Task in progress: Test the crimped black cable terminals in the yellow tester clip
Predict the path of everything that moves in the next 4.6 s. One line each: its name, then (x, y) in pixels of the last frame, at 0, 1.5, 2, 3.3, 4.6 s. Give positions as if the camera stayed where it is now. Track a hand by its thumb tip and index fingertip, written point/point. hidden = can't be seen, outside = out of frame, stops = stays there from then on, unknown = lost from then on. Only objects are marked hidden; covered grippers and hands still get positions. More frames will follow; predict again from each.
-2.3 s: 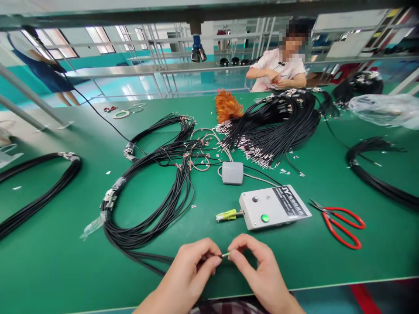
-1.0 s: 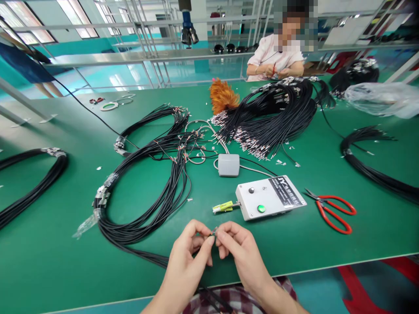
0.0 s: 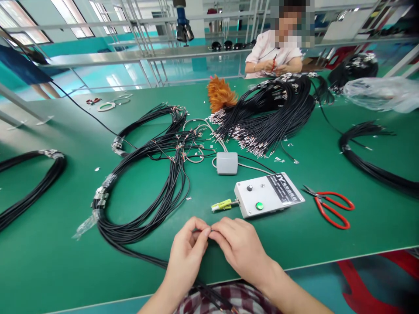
black cable: (208, 229) (208, 210) (208, 210) (139, 186) hidden
left hand: (215, 227)/(209, 236) (210, 206)/(210, 213) (209, 206)/(210, 213) (150, 183)/(148, 189) (231, 248)/(235, 262)
right hand: (212, 234)/(213, 237) (229, 202)/(230, 208) (232, 208)/(230, 200) (253, 244)/(242, 244) (246, 237)/(242, 240)

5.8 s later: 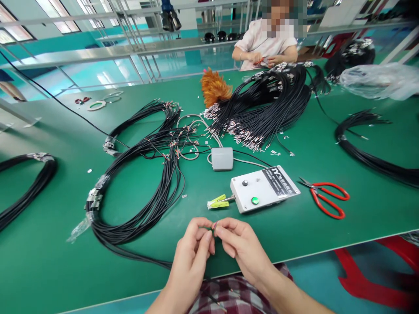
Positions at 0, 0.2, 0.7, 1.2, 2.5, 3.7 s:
black cable: (212, 229) (214, 231) (210, 233) (211, 231) (206, 207) (196, 225)
left hand: (212, 232)/(215, 231) (219, 232)/(221, 227) (210, 230)/(207, 239) (206, 228)/(208, 238) (207, 204)/(205, 211) (202, 224)/(197, 228)
right hand: (214, 228)/(214, 232) (213, 230)/(218, 239) (220, 232)/(217, 238) (217, 227)/(221, 234) (228, 205)/(228, 197) (227, 240)/(219, 229)

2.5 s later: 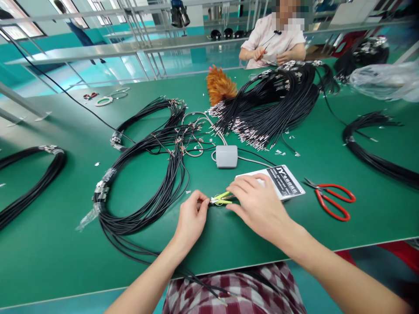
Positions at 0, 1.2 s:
black cable: (209, 203) (199, 220)
left hand: (210, 200)/(208, 207) (206, 219)/(200, 222)
right hand: (231, 202)/(232, 194) (230, 236)/(222, 225)

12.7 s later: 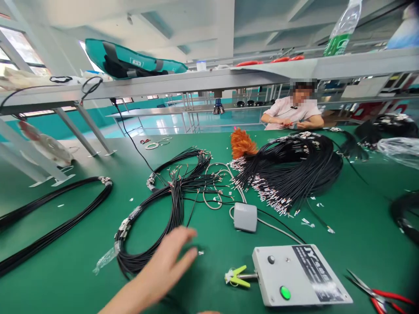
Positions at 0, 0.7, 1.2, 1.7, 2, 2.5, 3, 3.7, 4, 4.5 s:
black cable: hidden hidden outside outside outside outside outside outside outside (217, 288)

